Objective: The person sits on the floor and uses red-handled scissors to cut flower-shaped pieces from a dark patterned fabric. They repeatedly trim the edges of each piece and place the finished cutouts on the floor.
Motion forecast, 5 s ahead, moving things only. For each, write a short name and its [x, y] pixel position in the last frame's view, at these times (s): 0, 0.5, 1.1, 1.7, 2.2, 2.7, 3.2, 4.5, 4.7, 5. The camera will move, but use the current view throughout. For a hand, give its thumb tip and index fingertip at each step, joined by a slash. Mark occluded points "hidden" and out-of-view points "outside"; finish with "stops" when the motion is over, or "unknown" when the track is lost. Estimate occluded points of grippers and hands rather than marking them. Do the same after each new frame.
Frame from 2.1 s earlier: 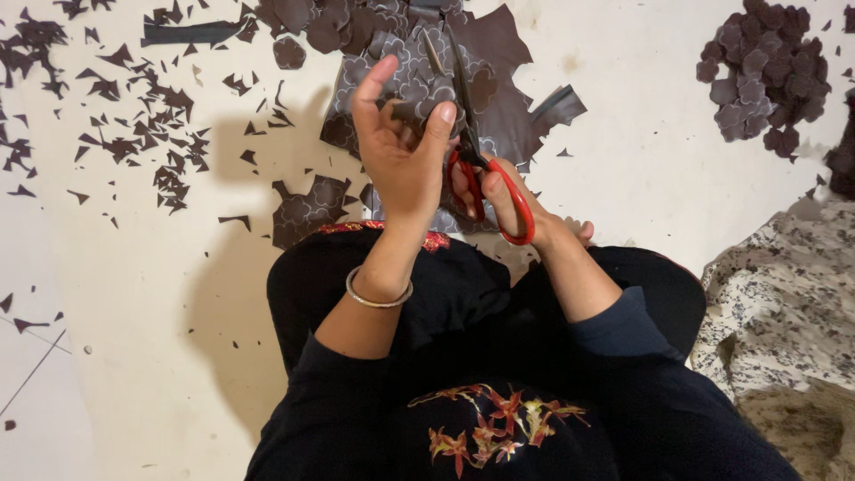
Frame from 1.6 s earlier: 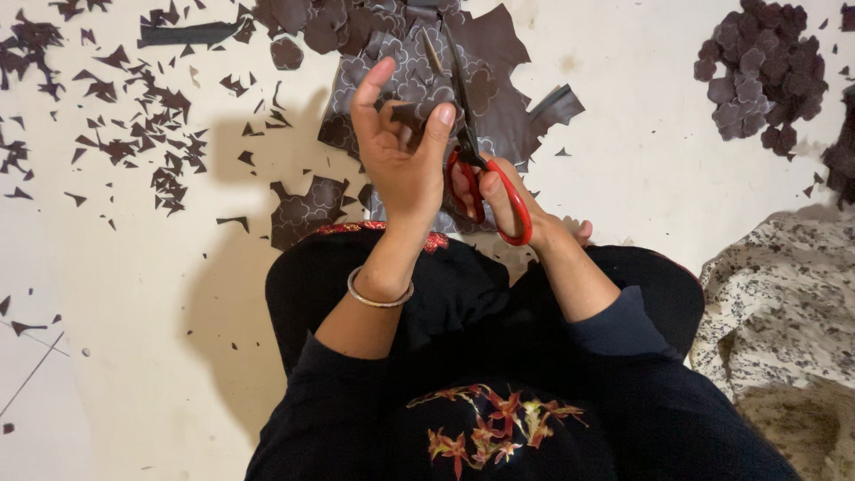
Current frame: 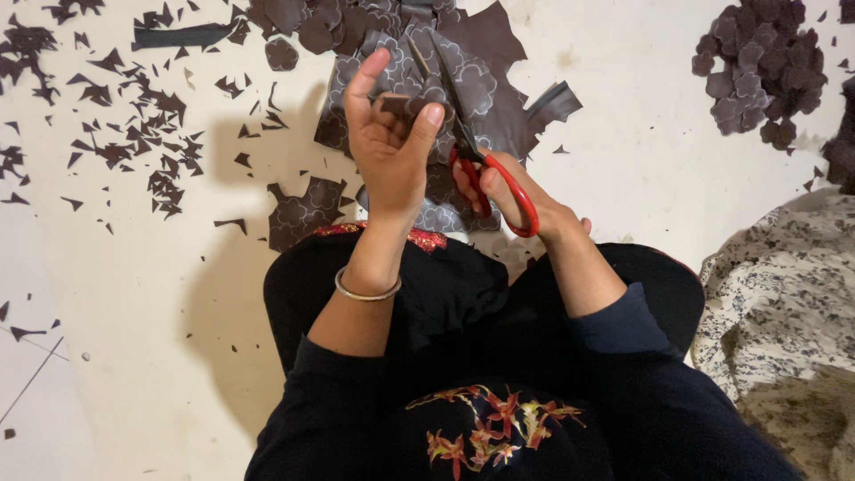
red-handled scissors: [468, 147] [469, 143] [465, 143] [530, 141] [518, 144] [509, 153] [507, 157] [521, 112] [528, 101] [552, 86]
small dark flower-shaped fabric piece: [415, 107] [416, 106] [411, 104] [375, 84] [437, 108] [447, 115] [443, 114] [460, 113] [485, 141] [502, 128]
left hand: [435, 108]/[383, 56] [438, 107]/[392, 51] [433, 99]/[381, 45] [375, 78]/[337, 47] [455, 113]/[457, 113] [465, 124]/[461, 132] [460, 126]/[453, 133] [477, 129]/[474, 134] [507, 158]/[489, 157] [493, 145]/[501, 132]
right hand: [498, 176]/[458, 185] [501, 170]/[469, 189] [480, 167]/[451, 181] [514, 185]/[533, 135] [514, 189]/[521, 161] [524, 191]/[507, 183] [527, 190]/[521, 192] [535, 140]/[505, 155] [506, 131]/[511, 142] [518, 116]/[524, 130]

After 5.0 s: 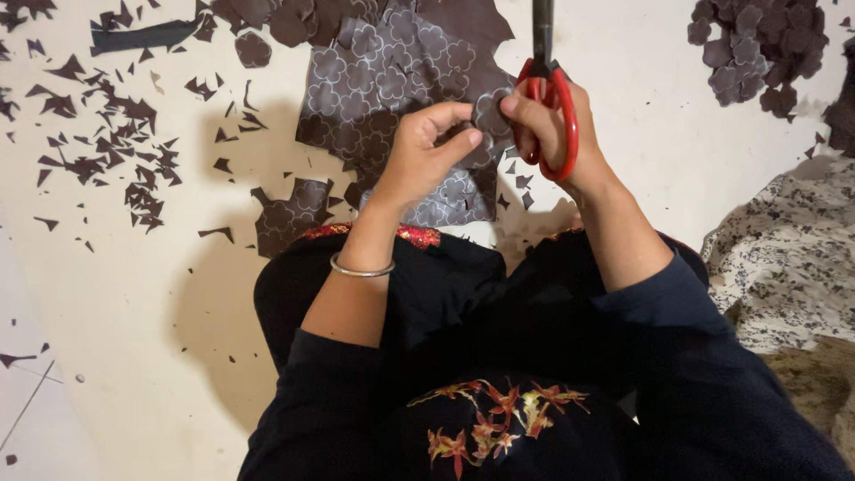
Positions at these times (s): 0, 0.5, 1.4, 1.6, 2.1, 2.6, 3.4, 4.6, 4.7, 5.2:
red-handled scissors: [541, 67] [549, 60] [511, 129] [504, 137] [497, 136] [487, 135] [490, 130] [506, 133] [515, 136] [519, 139]
small dark flower-shaped fabric piece: [492, 114] [497, 101] [395, 85] [403, 94] [424, 98] [426, 100] [420, 98] [407, 68] [387, 58] [401, 68]
left hand: [483, 133]/[491, 118] [483, 128]/[484, 110] [408, 80]/[401, 33] [426, 91]/[413, 33] [452, 104]/[388, 7] [451, 105]/[392, 5] [447, 107]/[396, 20] [417, 81]/[384, 38] [404, 76]/[369, 39] [411, 73]/[409, 55]
right hand: [508, 101]/[515, 115] [512, 85]/[517, 104] [508, 167]/[509, 151] [501, 172]/[499, 155] [506, 170]/[497, 170] [509, 168]/[494, 172] [511, 162]/[511, 165] [549, 145]/[497, 176] [560, 146]/[509, 180] [555, 148]/[514, 183]

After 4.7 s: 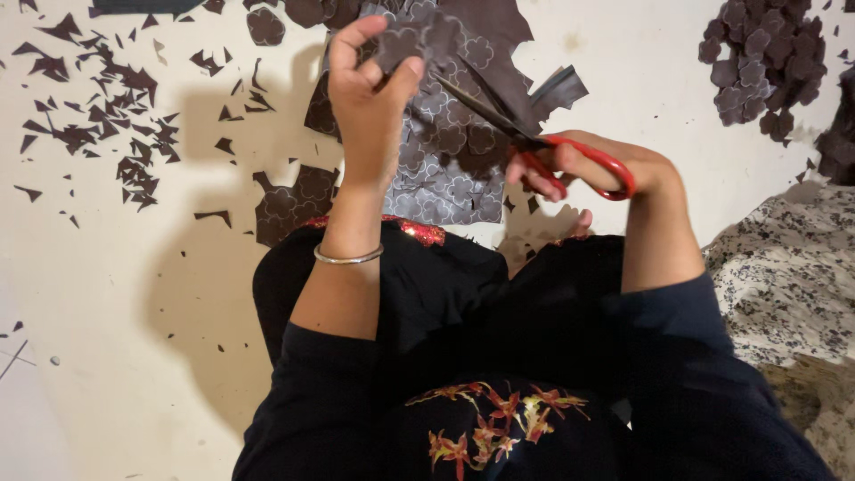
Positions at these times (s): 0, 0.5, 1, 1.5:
red-handled scissors: [525, 138] [529, 141] [527, 142] [495, 140]
small dark flower-shaped fabric piece: [399, 47] [414, 58] [412, 62] [396, 49]
left hand: [416, 67]/[382, 24] [423, 64]/[422, 45] [416, 57]/[424, 54] [417, 60]/[400, 34]
right hand: [572, 151]/[513, 181] [567, 153]/[518, 184] [566, 155]/[522, 186] [516, 159]/[496, 184]

